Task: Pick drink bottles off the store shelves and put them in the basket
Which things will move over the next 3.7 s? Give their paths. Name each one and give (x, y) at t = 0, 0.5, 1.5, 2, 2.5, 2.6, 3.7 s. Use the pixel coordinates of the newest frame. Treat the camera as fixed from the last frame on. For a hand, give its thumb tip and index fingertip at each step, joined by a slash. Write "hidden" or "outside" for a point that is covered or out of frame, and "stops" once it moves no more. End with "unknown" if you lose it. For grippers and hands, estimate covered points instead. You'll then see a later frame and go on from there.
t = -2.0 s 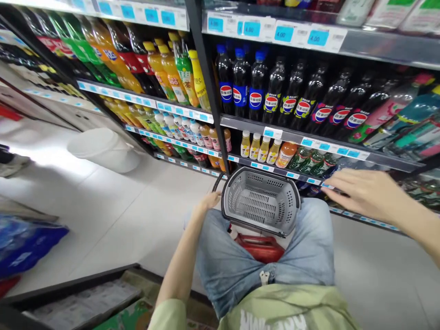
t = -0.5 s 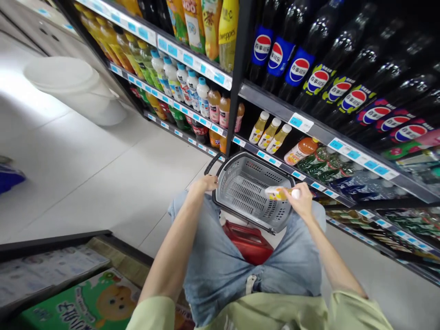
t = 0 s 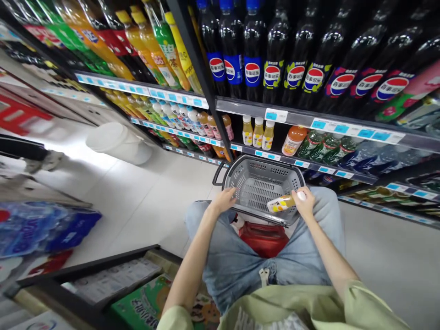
small yellow drink bottle with white cap: (284, 203) (280, 199) (270, 191) (273, 193) (281, 202) (278, 198) (280, 186)
left hand: (235, 198)/(239, 190) (263, 211)/(269, 193) (254, 186)/(256, 182) (254, 200)/(261, 189) unknown
right hand: (292, 190)/(297, 195) (299, 185)/(300, 191) (286, 188)/(286, 189) (285, 189)/(288, 189) (285, 198)/(282, 197) (285, 196)/(282, 194) (276, 158)/(277, 157)

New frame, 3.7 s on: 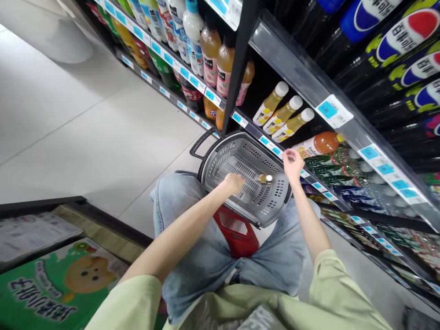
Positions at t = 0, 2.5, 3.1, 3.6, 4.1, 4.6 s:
small yellow drink bottle with white cap: (292, 126) (274, 231) (272, 233) (274, 232) (270, 225) (274, 229)
left hand: (240, 189)/(243, 185) (254, 226)/(249, 217) (246, 215)/(252, 228) (255, 222)/(249, 217) (252, 231)/(242, 207) (251, 219)/(253, 233)
right hand: (281, 157)/(281, 155) (286, 208)/(281, 210) (287, 211)/(280, 212) (286, 212)/(280, 212) (284, 212)/(281, 207) (283, 210)/(279, 208)

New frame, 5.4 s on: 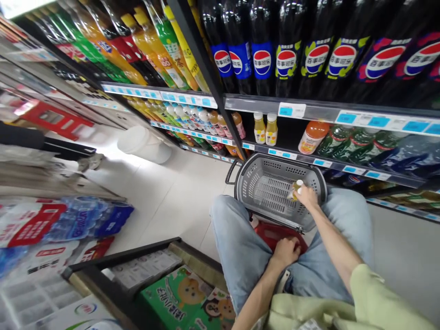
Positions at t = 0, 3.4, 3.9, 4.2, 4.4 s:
small yellow drink bottle with white cap: (272, 130) (294, 212) stops
left hand: (300, 249)/(300, 245) (290, 227)/(278, 208) unknown
right hand: (296, 191)/(301, 189) (311, 198)/(311, 199) (311, 197)/(311, 197) unknown

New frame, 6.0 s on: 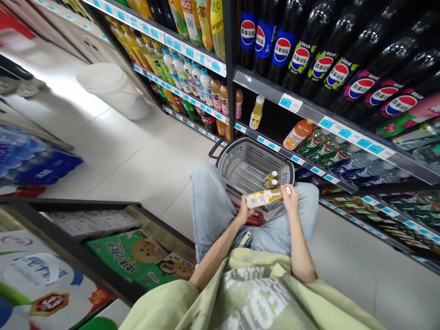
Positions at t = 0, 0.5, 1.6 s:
left hand: (245, 193)/(260, 202) (262, 208)/(263, 204) (242, 178)/(242, 175)

